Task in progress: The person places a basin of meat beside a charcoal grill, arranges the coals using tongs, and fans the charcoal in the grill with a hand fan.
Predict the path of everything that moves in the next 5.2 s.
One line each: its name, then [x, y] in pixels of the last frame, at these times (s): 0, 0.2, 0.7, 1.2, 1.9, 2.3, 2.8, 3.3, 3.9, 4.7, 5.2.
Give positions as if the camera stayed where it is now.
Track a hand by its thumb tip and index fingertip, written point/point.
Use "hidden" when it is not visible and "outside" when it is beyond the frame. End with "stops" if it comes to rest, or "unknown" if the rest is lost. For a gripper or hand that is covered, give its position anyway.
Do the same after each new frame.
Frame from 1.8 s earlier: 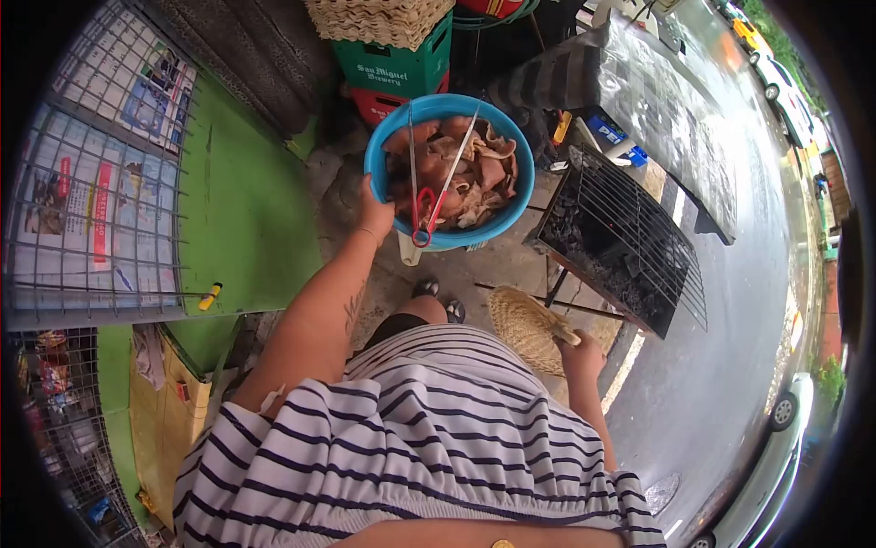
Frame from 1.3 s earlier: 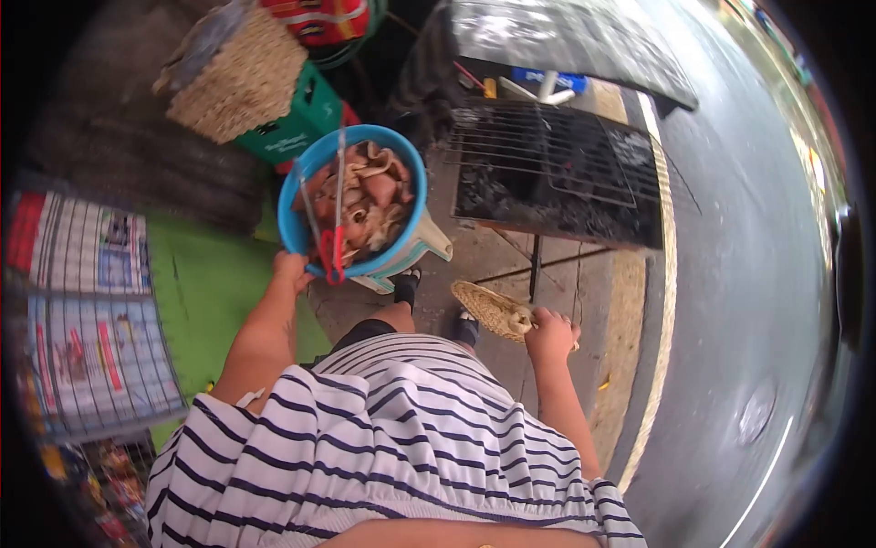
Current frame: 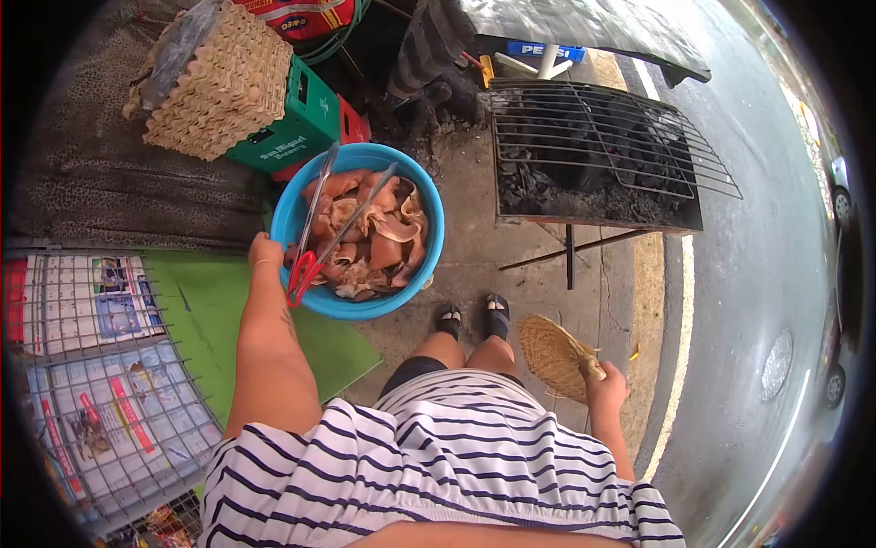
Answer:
blue basin of meat: [357, 230] [344, 226] [337, 221] [329, 228] [322, 225] stops
woven hand fan: [557, 356] [558, 360] [559, 367] [636, 373] [635, 344] [641, 378] [634, 417] [630, 414] [640, 370] [715, 316] [581, 374]
black charcoal grill with wire grate: [595, 155] [595, 155] [595, 155] [595, 155] [595, 155] [595, 155] [598, 162] [579, 149] [552, 150] [570, 175] [570, 175]
left hand: [270, 245]/[270, 240] [261, 241]/[261, 235] [258, 242]/[255, 234] [269, 234]/[257, 224] [319, 341]/[300, 323] [483, 141]/[503, 158] [504, 140]/[514, 145] [481, 132]/[487, 137] [443, 146]/[440, 150] [376, 152]/[373, 141] [406, 339]/[406, 326]
right hand: [587, 368]/[595, 373] [589, 374]/[600, 376] [594, 391]/[601, 384] [668, 390]/[676, 383] [662, 352]/[671, 342] [662, 394]/[677, 387] [648, 434]/[662, 435] [644, 432]/[658, 433] [656, 399]/[671, 392] [720, 408]/[734, 393] [648, 412]/[645, 394]

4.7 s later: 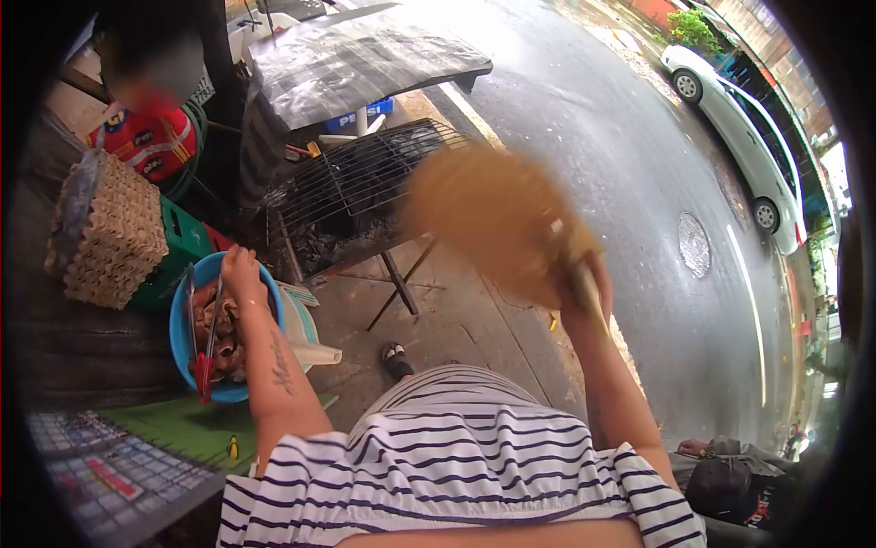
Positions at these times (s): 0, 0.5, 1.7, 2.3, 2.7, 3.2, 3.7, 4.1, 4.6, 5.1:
woven hand fan: [493, 223] [420, 318] [477, 316] [521, 232] [370, 347] [502, 231] [443, 262] [492, 232] [462, 258] [385, 383]
left hand: [242, 249]/[238, 243] [322, 387]/[318, 377] [313, 398]/[311, 395] [317, 417]/[312, 409] [320, 398]/[316, 386] [313, 412]/[310, 404] [312, 415]/[309, 408] [315, 413]/[313, 406] [321, 413]/[317, 407] [317, 404]/[315, 398]
right hand: [554, 276]/[559, 260] [503, 321]/[491, 310] [458, 351]/[459, 338] [493, 292]/[485, 294] [495, 274]/[489, 274] [499, 291]/[495, 284] [508, 289]/[501, 283] [493, 300]/[491, 292] [510, 289]/[507, 281] [469, 348]/[468, 334]

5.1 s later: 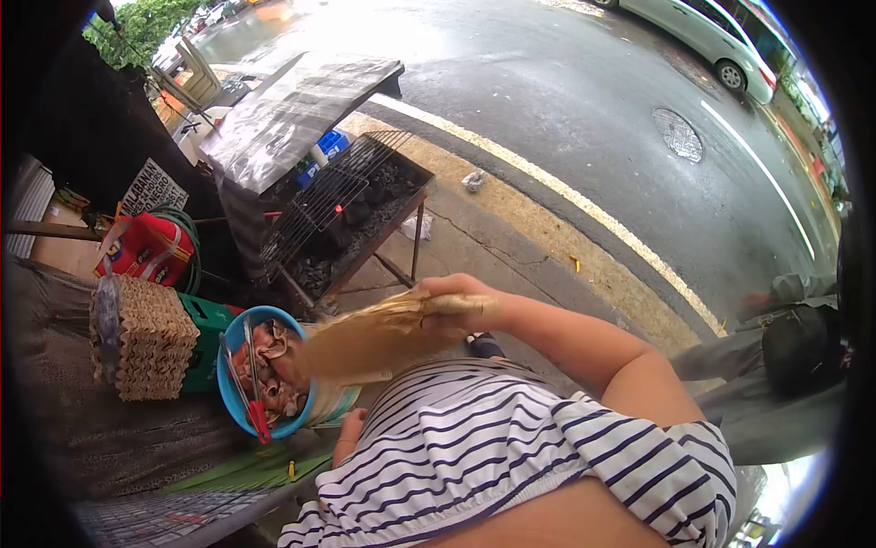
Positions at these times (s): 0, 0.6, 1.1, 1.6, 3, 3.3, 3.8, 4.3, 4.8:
woven hand fan: [375, 340] [358, 258] [438, 191] [376, 332] [302, 245] [311, 214] [195, 197] [313, 188] [264, 245]
left hand: [372, 415]/[369, 411] [372, 412]/[369, 408] [376, 425]/[372, 421] [376, 412]/[372, 407] [249, 290]/[239, 272] [260, 187]/[248, 186] [241, 154]/[227, 162] [233, 182]/[220, 179] [244, 272]/[231, 255]
right hand: [434, 283]/[430, 272] [455, 228]/[448, 220] [446, 230]/[443, 224] [424, 275]/[422, 268] [431, 189]/[417, 185] [436, 169]/[435, 149] [430, 164]/[425, 155] [413, 253]/[406, 245] [353, 324]/[342, 311]

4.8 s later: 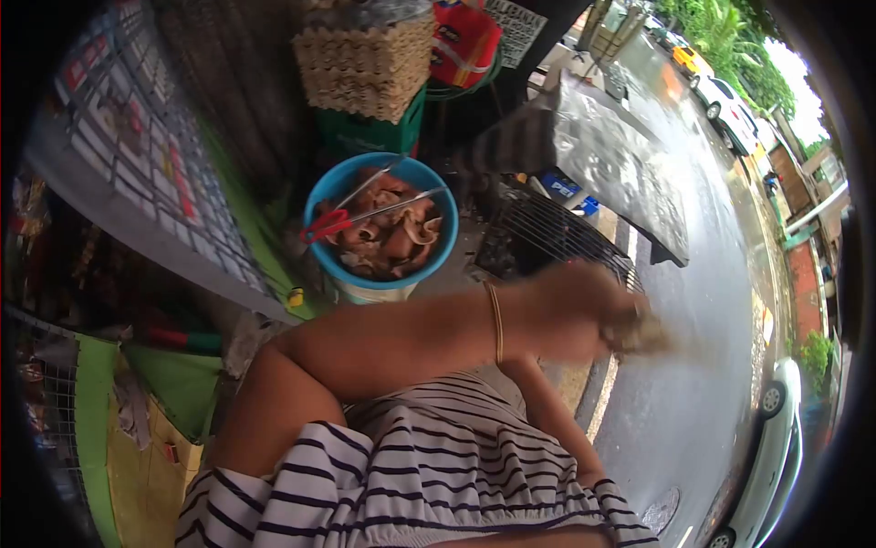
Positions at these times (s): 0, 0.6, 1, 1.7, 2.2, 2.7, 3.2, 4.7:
woven hand fan: [657, 342] [335, 104] [289, 109] [287, 90] [362, 170] [632, 308] [638, 223] [663, 150]
plain metal tongs: hidden hidden [367, 18] outside [512, 148] [635, 422] [630, 373] [630, 360]
left hand: [614, 298]/[634, 286] [314, 224]/[289, 191] [290, 205]/[267, 176] [301, 158]/[276, 140] [335, 199]/[318, 176] [616, 238]/[598, 207] [653, 211]/[630, 189] [650, 162]/[643, 138]
right hand: [485, 331]/[493, 313] [319, 191]/[330, 179] [382, 2]/[380, 13] outside [517, 232]/[512, 232] [594, 469]/[597, 471] [627, 421]/[634, 410] [641, 395]/[641, 384]

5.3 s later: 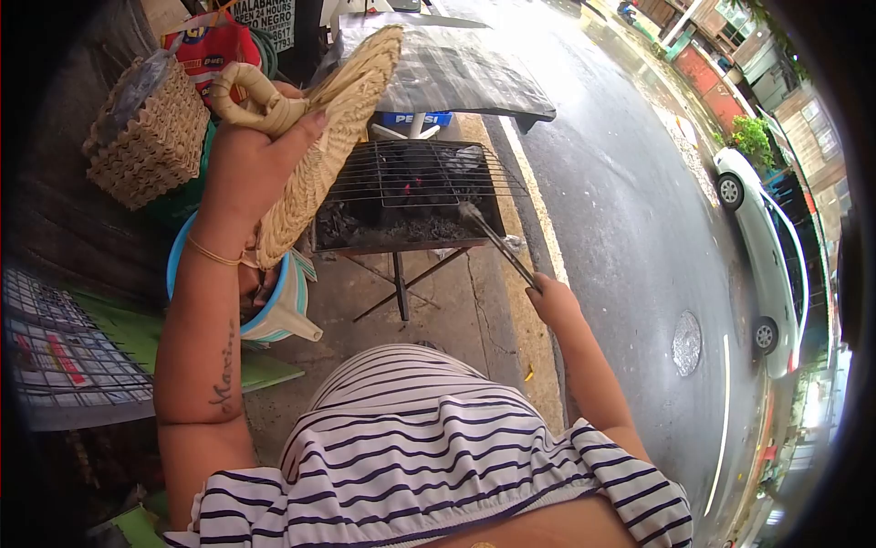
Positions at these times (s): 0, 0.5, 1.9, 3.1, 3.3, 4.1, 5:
woven hand fan: [326, 144] [327, 148] [441, 182] [418, 168] [399, 173] [478, 259] [341, 272]
plain metal tongs: [501, 248] [503, 246] [563, 265] [491, 243] [497, 252] [491, 259] [495, 277]
left hand: [319, 117]/[303, 103] [324, 117]/[307, 108] [363, 112]/[343, 98] [348, 135]/[331, 124] [387, 151]/[377, 127] [412, 329]/[405, 302] [376, 376]/[380, 376]
right hand: [532, 290]/[537, 284] [541, 285]/[537, 266] [545, 262]/[536, 250] [510, 279]/[513, 262] [519, 301]/[523, 285] [488, 280]/[495, 267] [494, 308]/[497, 300]

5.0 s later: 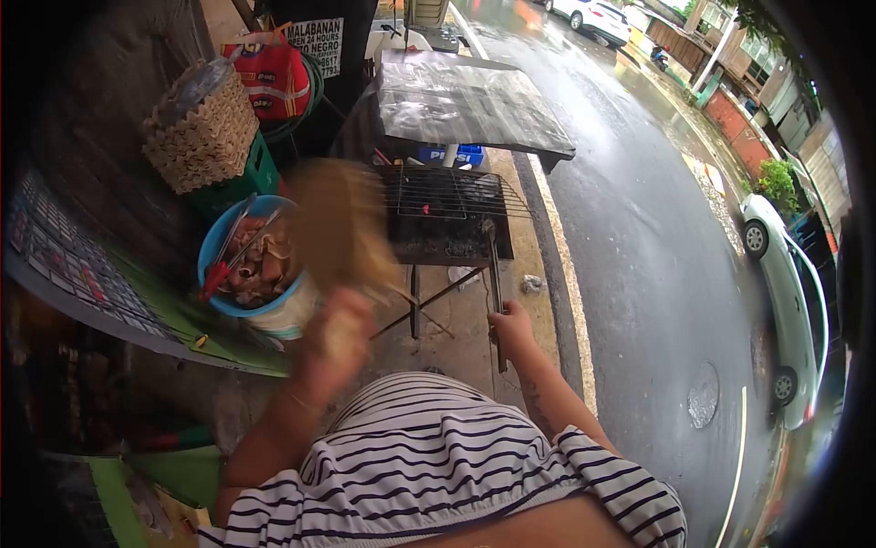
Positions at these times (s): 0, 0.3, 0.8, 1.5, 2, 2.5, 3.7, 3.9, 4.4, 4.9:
woven hand fan: [342, 233] [316, 254] [413, 289] [384, 277] [364, 266] [332, 300] [346, 311] [346, 311] [356, 305] [306, 216]
plain metal tongs: [494, 288] [491, 303] [500, 272] [509, 248] [509, 248] [504, 234] [505, 232] [512, 237] [479, 237] [497, 252]
left hand: [356, 328]/[359, 326] [359, 359]/[360, 348] [329, 332]/[327, 325] [353, 349]/[340, 339] [343, 330]/[335, 320] [331, 343]/[318, 334] [352, 353]/[339, 346] [353, 353]/[340, 346] [357, 344]/[347, 333] [364, 315]/[359, 306]
right hand: [490, 316]/[494, 310] [488, 334]/[495, 323] [500, 294]/[499, 285] [521, 276]/[524, 275] [518, 276]/[524, 278] [522, 254]/[523, 248] [525, 253]/[518, 238] [529, 264]/[523, 249] [489, 264]/[493, 242] [515, 290]/[510, 258]

